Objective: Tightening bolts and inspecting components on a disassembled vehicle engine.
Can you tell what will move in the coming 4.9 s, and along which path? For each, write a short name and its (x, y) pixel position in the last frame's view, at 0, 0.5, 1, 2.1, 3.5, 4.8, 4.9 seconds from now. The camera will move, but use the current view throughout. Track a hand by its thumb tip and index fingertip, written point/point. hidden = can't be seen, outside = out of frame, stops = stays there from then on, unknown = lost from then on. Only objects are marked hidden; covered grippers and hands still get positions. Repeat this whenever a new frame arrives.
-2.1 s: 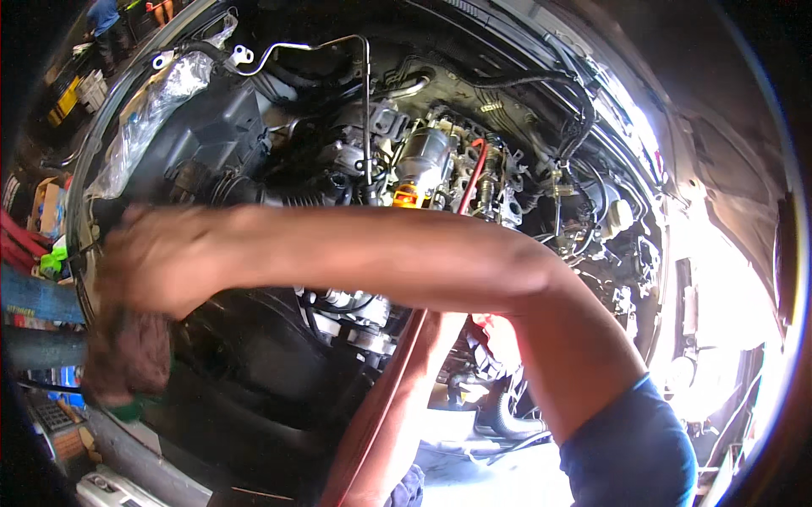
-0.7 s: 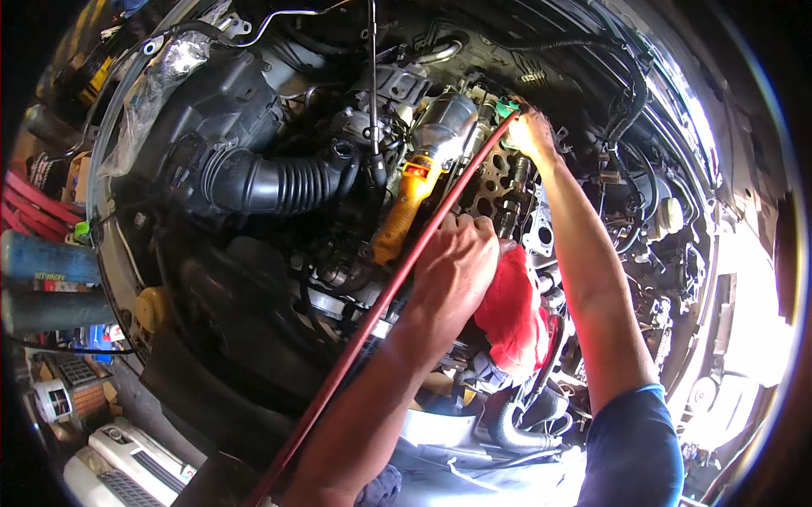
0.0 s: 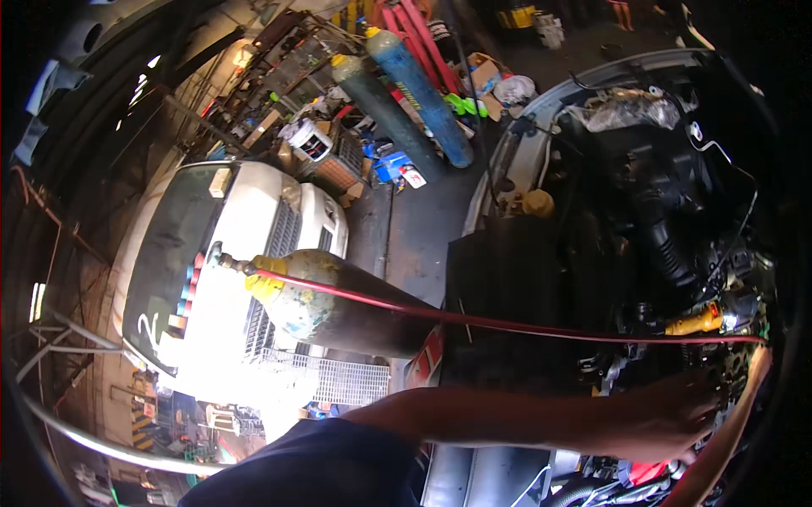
red air hose: (507, 327) (506, 317) (515, 318) (516, 317) (515, 321) (539, 348) (544, 359)
left hand: (673, 457)/(700, 412) (232, 248)/(233, 247) (225, 230)/(227, 248) (232, 251)/(226, 248) (227, 252)/(221, 265) (208, 235)/(214, 257) (209, 240)/(214, 261)

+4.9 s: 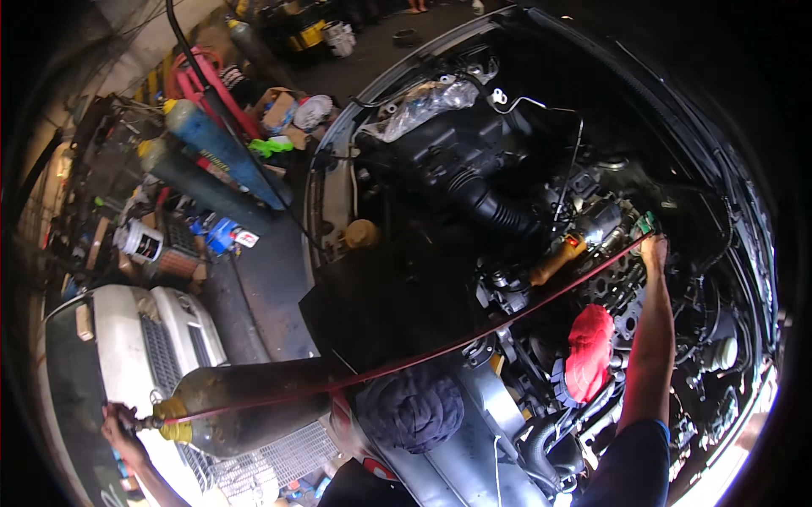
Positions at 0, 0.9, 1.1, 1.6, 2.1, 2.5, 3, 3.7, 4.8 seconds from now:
dirty green and brown rag: (647, 224) (580, 187) (604, 344) outside outside outside outside stops
red air hose: (438, 351) (395, 331) stops
left hand: (109, 405)/(124, 423) (121, 414)/(142, 415) (124, 394)/(142, 394) (122, 379)/(129, 365) (179, 383)/(158, 354) (363, 374)/(361, 339) (550, 378)/(572, 360) (543, 375)/(578, 370) (551, 257)/(549, 221)
right hand: (642, 230)/(648, 230) (586, 193)/(597, 161) (613, 322)/(641, 310) outside/(613, 502) outside outside (561, 505)/(580, 498) (560, 502)/(573, 495) outside/(581, 495)

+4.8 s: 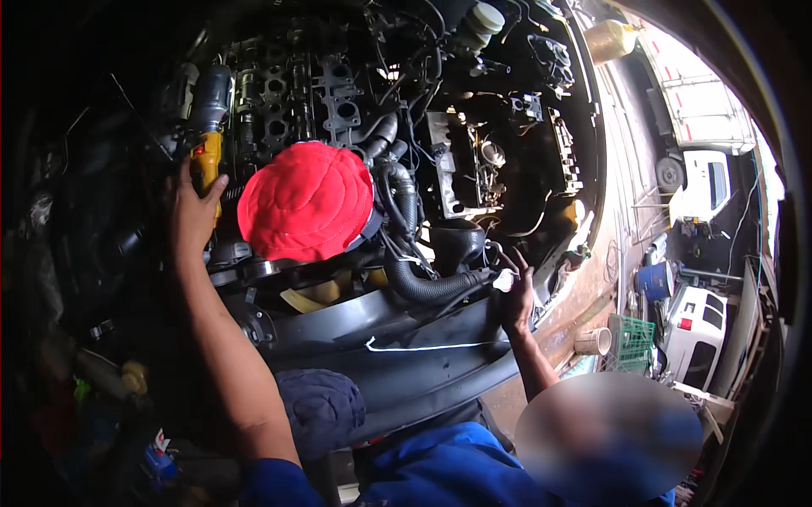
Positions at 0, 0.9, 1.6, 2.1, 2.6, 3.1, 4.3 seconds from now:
work light with yellow handle: (209, 142) (209, 145) (212, 144) (208, 144) (212, 144) (214, 140) (219, 85)
small round inspection mirror: (491, 153) (493, 155) (494, 155) (492, 152) (495, 151) (491, 149) (305, 9)
left hand: (215, 177)/(184, 158) (221, 177)/(195, 163) (231, 180)/(199, 162) (228, 182)/(196, 164) (232, 182)/(199, 165) (231, 173)/(201, 158) (210, 120)/(198, 131)
right hand: (531, 267)/(518, 245) (503, 173)/(504, 179) (508, 160)/(520, 162) (499, 160)/(514, 164) (497, 157)/(509, 158) (495, 151)/(502, 158) (313, 11)/(318, 6)

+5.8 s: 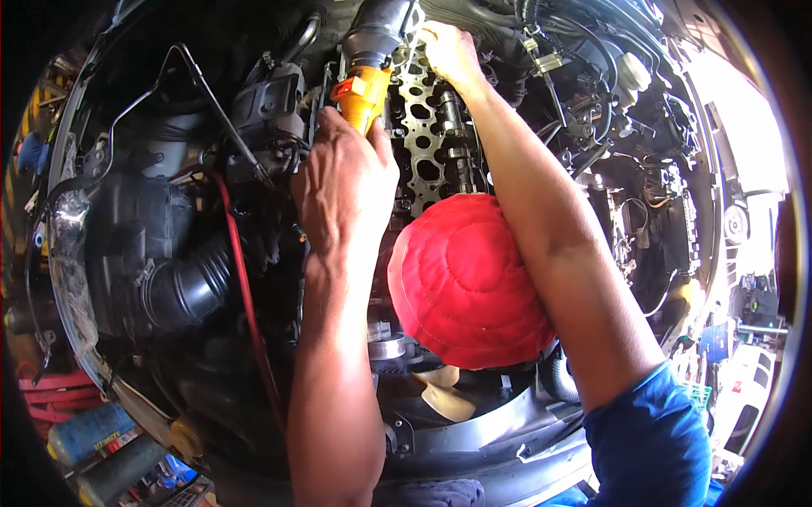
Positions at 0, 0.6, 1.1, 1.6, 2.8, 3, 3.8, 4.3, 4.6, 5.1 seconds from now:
work light with yellow handle: (365, 82) (352, 86) (426, 101) (379, 98) (384, 119) (387, 129) (358, 106) stops
small round inspection mirror: (416, 28) (409, 37) (412, 37) hidden (410, 42) (411, 44) hidden hidden hidden hidden
left hand: (376, 125)/(341, 134) (359, 117)/(316, 114) (403, 153)/(391, 104) (396, 113)/(356, 123) (389, 122)/(358, 150) (393, 132)/(360, 153) (360, 111)/(331, 139) stops
right hand: (415, 30)/(414, 23) (420, 34)/(421, 29) (430, 41)/(426, 27) (433, 30)/(429, 29) (426, 42)/(428, 35) (429, 45)/(428, 33) (419, 35)/(424, 32) (421, 36)/(427, 31) stops

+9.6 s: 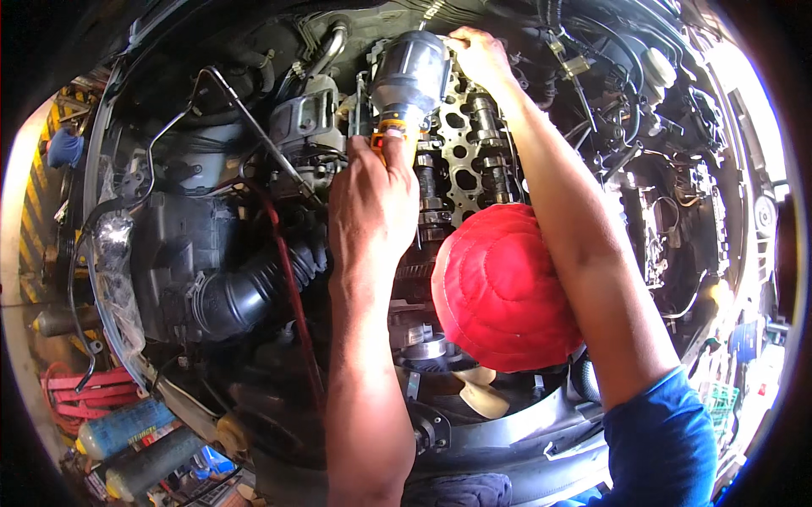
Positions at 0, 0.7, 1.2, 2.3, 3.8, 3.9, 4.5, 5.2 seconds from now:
work light with yellow handle: (395, 127) (394, 129) (393, 128) (394, 128) (381, 131) (376, 135) (352, 150) (348, 157)
small round inspection mirror: hidden hidden hidden hidden (430, 43) (429, 41) (549, 72) (639, 194)
left hand: (394, 136)/(371, 157) (396, 153)/(379, 146) (390, 136)/(368, 161) (397, 139)/(370, 158) (377, 153)/(366, 152) (375, 150)/(362, 151) (336, 139)/(318, 153) (364, 152)/(324, 163)
right hand: (448, 39)/(450, 38) (451, 41)/(452, 35) (447, 41)/(449, 37) (448, 38)/(449, 33) (446, 39)/(444, 42) (448, 39)/(444, 43) (585, 74)/(574, 63) (645, 209)/(644, 198)

